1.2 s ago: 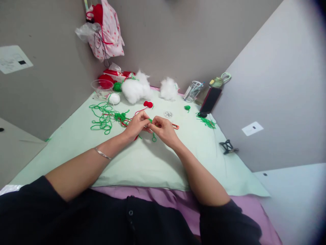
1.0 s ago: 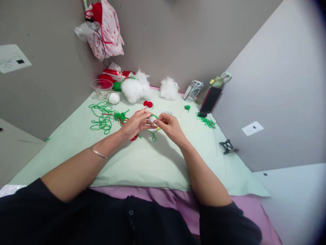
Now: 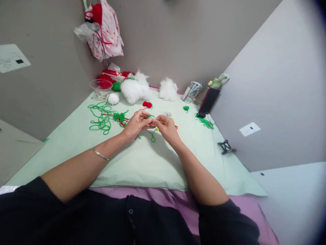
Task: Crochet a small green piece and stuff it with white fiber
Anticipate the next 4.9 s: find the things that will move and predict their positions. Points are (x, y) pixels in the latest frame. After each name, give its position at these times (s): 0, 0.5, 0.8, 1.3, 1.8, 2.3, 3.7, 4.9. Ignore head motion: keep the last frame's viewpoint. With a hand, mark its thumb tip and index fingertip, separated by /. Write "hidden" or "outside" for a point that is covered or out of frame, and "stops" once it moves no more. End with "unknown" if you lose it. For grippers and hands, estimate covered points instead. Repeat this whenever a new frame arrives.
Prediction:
small green crochet piece: (151, 118) (143, 115) (142, 108) (145, 112) (147, 113) (147, 114) (149, 117) (147, 114)
yellow crochet hook: (157, 129) (160, 128) (162, 128) (172, 118) (163, 129) (163, 130) (160, 128) (163, 130)
left hand: (155, 120)/(149, 117) (146, 116)/(141, 112) (145, 109)/(142, 105) (149, 115)/(151, 110) (151, 116)/(152, 110) (152, 117)/(148, 113) (153, 119)/(149, 118) (152, 118)/(149, 112)
right hand: (153, 119)/(156, 125) (147, 125)/(145, 126) (166, 123)/(161, 122) (170, 121)/(167, 123) (157, 118)/(150, 124) (155, 120)/(153, 127) stops

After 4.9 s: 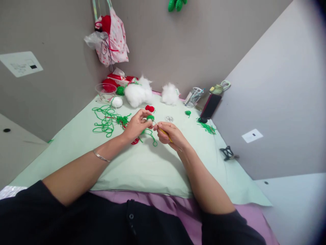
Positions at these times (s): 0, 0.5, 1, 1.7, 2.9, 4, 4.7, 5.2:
yellow crochet hook: (166, 135) (165, 135) (166, 135) (162, 134) (166, 134) (168, 143) (168, 139) (168, 140)
left hand: (154, 122)/(151, 116) (155, 122)/(154, 116) (155, 123)/(155, 117) (150, 122)/(153, 118) (156, 123)/(154, 117) (153, 123)/(155, 117) (156, 124)/(155, 122) (149, 123)/(153, 120)
right hand: (157, 124)/(155, 130) (157, 124)/(155, 131) (158, 125)/(157, 131) (155, 126)/(152, 131) (155, 123)/(157, 128) (154, 129)/(150, 134) (156, 125)/(155, 131) (153, 128)/(150, 135)

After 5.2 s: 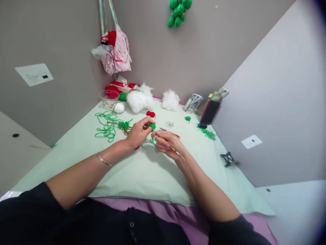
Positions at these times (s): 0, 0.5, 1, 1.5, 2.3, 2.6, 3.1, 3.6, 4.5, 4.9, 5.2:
small green crochet piece: (152, 127) (168, 115) (165, 131) (165, 131) (165, 131) (165, 131) (165, 131) (165, 131) (163, 125) (165, 129) (161, 133)
yellow crochet hook: (169, 146) (181, 159) (189, 151) stops
smaller white fiber clump: (170, 101) (170, 101) (170, 101) (167, 97) (167, 92) (165, 89) (166, 90) (169, 94) (168, 101) stops
small white fiber tuft: hidden hidden hidden hidden hidden hidden (157, 88) (152, 92) (156, 120) (153, 127) (154, 131)
left hand: (150, 128)/(155, 125) (165, 118)/(169, 118) (163, 119)/(168, 117) (167, 114)/(169, 113) (157, 82)/(154, 83) (152, 83)/(149, 83) (160, 93)/(155, 92) (156, 90)/(155, 92) (167, 126)/(162, 121) (160, 134)/(159, 124) (158, 137)/(161, 125)
right hand: (154, 133)/(152, 140) (165, 144)/(159, 154) (180, 117)/(179, 114) (167, 98)/(170, 97) (175, 94)/(174, 96) (171, 86)/(173, 83) (157, 96)/(158, 94) (171, 91)/(172, 88) (167, 123)/(167, 121) (170, 125)/(171, 121) (164, 127)/(161, 125)

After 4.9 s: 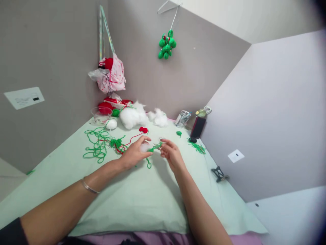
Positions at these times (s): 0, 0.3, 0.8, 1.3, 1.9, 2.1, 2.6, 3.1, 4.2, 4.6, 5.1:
small green crochet piece: (157, 146) (154, 151) (151, 146) (149, 147) (147, 153) (149, 153) (153, 144) (148, 148) (147, 151) (148, 148) (148, 147)
small white fiber tuft: (145, 146) (147, 151) (139, 152) (142, 148) (151, 149) (150, 147) (149, 147) (144, 147) (145, 156) (149, 156) (149, 156)
left hand: (153, 153)/(151, 143) (151, 156)/(154, 144) (149, 140)/(151, 142) (153, 152)/(151, 147) (151, 145)/(159, 149) (152, 148)/(153, 146) (153, 150)/(151, 140) (147, 152)/(147, 148) (147, 152)/(145, 149) (151, 152)/(148, 148) (151, 150)/(149, 147)
right hand: (162, 144)/(163, 140) (156, 147)/(154, 144) (153, 149)/(153, 156) (157, 147)/(157, 150) (149, 154)/(152, 162) (152, 151)/(156, 159) (153, 149)/(157, 157) (148, 157)/(150, 161) (148, 157)/(150, 160) (152, 153)/(155, 158) (150, 148)/(153, 156)

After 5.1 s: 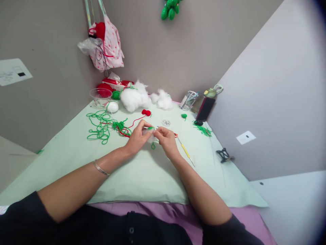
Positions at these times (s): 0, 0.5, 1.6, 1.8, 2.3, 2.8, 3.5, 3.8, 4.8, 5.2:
small white fiber tuft: (152, 137) (148, 138) (149, 137) (150, 137) (150, 133) (146, 132) (155, 133) (152, 135) (153, 133) (146, 131)
right hand: (153, 129)/(157, 137) (152, 137)/(153, 141) (159, 129)/(161, 134) (156, 134)/(157, 131) (156, 133)/(160, 137) (153, 134)/(153, 139) (156, 133)/(160, 138) (153, 132)/(157, 140) (154, 132)/(158, 138) (151, 138)/(151, 141)

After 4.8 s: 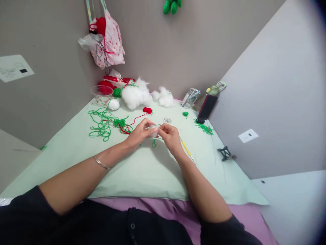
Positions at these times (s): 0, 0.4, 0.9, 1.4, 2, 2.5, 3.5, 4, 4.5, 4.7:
right hand: (155, 129)/(159, 135) (152, 136)/(152, 138) (157, 129)/(159, 135) (153, 128)/(155, 135) (153, 133)/(154, 138) (156, 129)/(158, 135) (155, 128)/(156, 133) (155, 130)/(157, 136) stops

